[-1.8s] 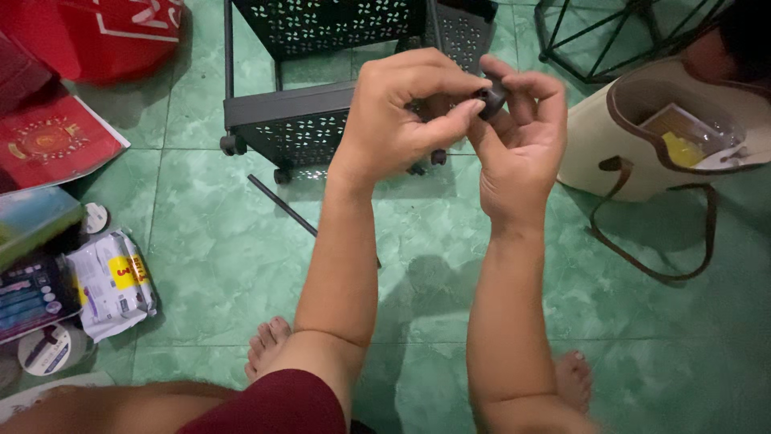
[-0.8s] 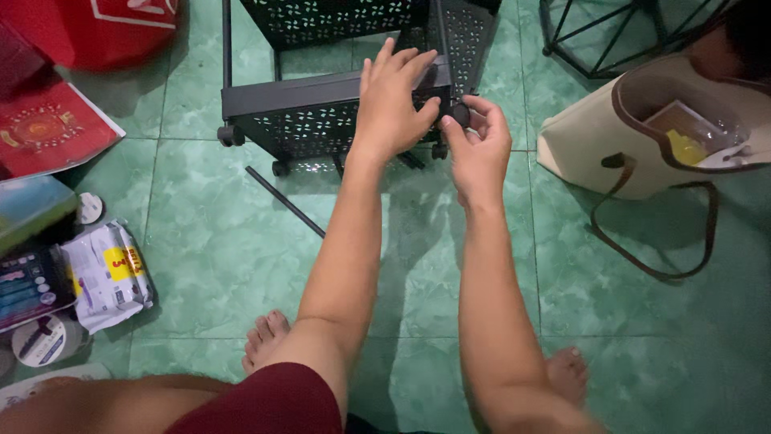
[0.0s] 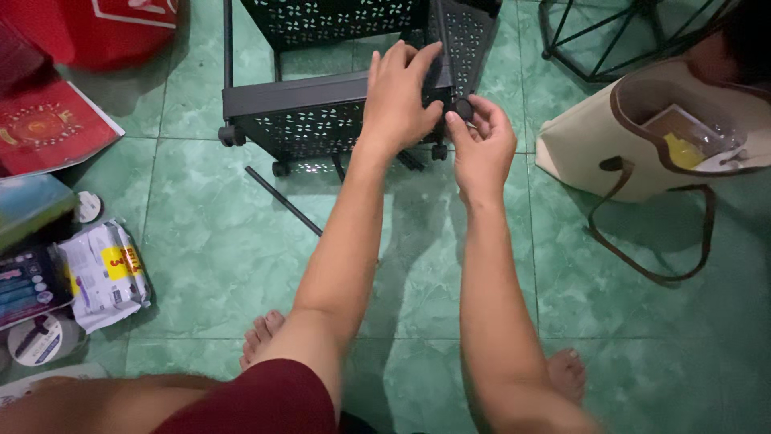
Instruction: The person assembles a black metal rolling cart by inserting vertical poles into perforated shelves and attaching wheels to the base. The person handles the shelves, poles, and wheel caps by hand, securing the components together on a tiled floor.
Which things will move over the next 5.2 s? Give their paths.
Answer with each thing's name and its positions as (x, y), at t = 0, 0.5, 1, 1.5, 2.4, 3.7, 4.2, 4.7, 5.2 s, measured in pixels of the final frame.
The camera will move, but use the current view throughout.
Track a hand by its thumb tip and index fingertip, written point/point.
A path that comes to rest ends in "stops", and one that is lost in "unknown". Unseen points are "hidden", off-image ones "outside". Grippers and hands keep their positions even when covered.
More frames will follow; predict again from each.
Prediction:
black caster wheel: (463, 110) (464, 107) (462, 107) (459, 107) (460, 106) (444, 113) (452, 116) (443, 101) (443, 99)
left hand: (437, 105)/(438, 46) (438, 103)/(454, 53) (433, 97)/(452, 44) (437, 98)/(454, 48) (432, 102)/(450, 50) (423, 110)/(433, 63) (435, 120)/(439, 75) (417, 101)/(430, 58) (415, 98)/(428, 58)
right hand: (451, 117)/(470, 98) (451, 116)/(469, 96) (450, 113)/(466, 95) (450, 110)/(465, 93) (446, 110)/(464, 90) (424, 149)/(425, 124) (451, 133)/(460, 115) (438, 118)/(451, 86) (437, 109)/(450, 88)

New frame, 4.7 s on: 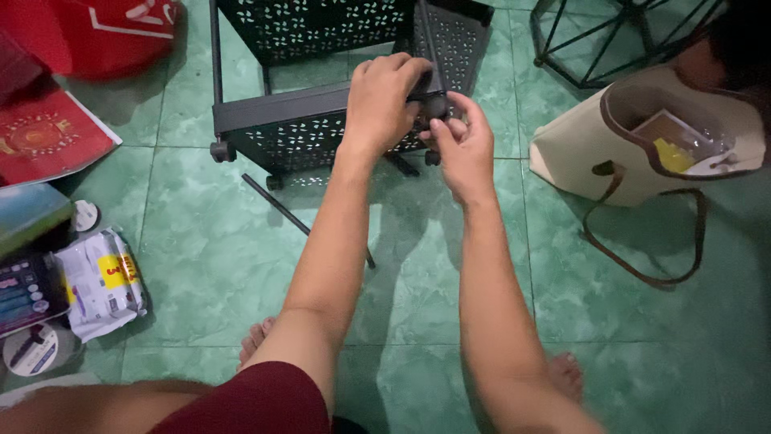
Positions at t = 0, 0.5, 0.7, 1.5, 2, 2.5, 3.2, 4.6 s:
black metal rolling cart: (322, 84) (317, 84) (318, 84) (326, 91) (326, 88) (323, 86) (341, 91) (351, 94)
black caster wheel: (436, 107) (437, 105) (437, 108) (471, 111) stops
black caster wheel: (431, 158) (431, 158) (431, 158) (450, 160) (455, 156) (453, 157) (492, 146) (515, 135)
left hand: (414, 107)/(426, 65) (412, 104)/(424, 66) (412, 109)/(425, 72) (416, 109)/(424, 77) (418, 105)/(424, 71) (412, 93)/(415, 56) (436, 110)/(445, 80) (511, 117)/(505, 119)
right hand: (434, 123)/(447, 93) (434, 115)/(446, 94) (445, 122)/(447, 105) (436, 152)/(448, 152) (443, 149)/(456, 149) (442, 144)/(455, 151) (464, 143)/(496, 129) (541, 115)/(520, 111)

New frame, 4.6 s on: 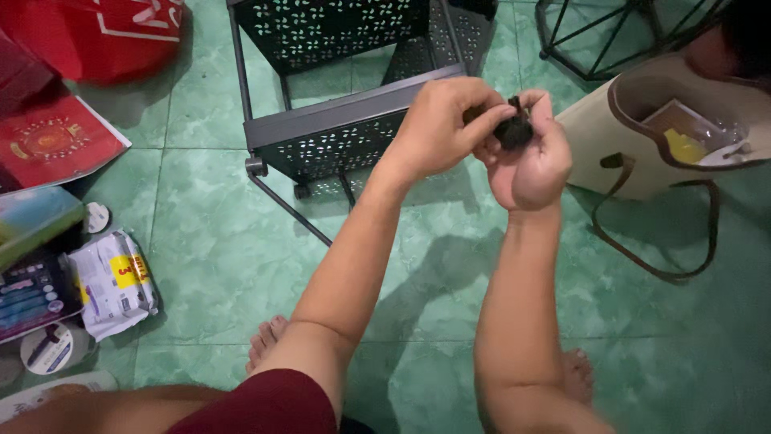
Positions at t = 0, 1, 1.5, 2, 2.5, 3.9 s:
black caster wheel: (513, 130) (518, 144) (498, 140) (456, 130) (455, 124) (443, 116)
left hand: (511, 112)/(505, 115) (523, 147)/(531, 119) (498, 83)/(506, 71) (460, 75)/(469, 64) (455, 65)/(458, 61) (436, 62)/(441, 61)
right hand: (542, 109)/(520, 106) (558, 97)/(521, 106) (556, 89)/(498, 101) (486, 115)/(481, 133) (478, 148)/(476, 132) (471, 155)/(468, 136)

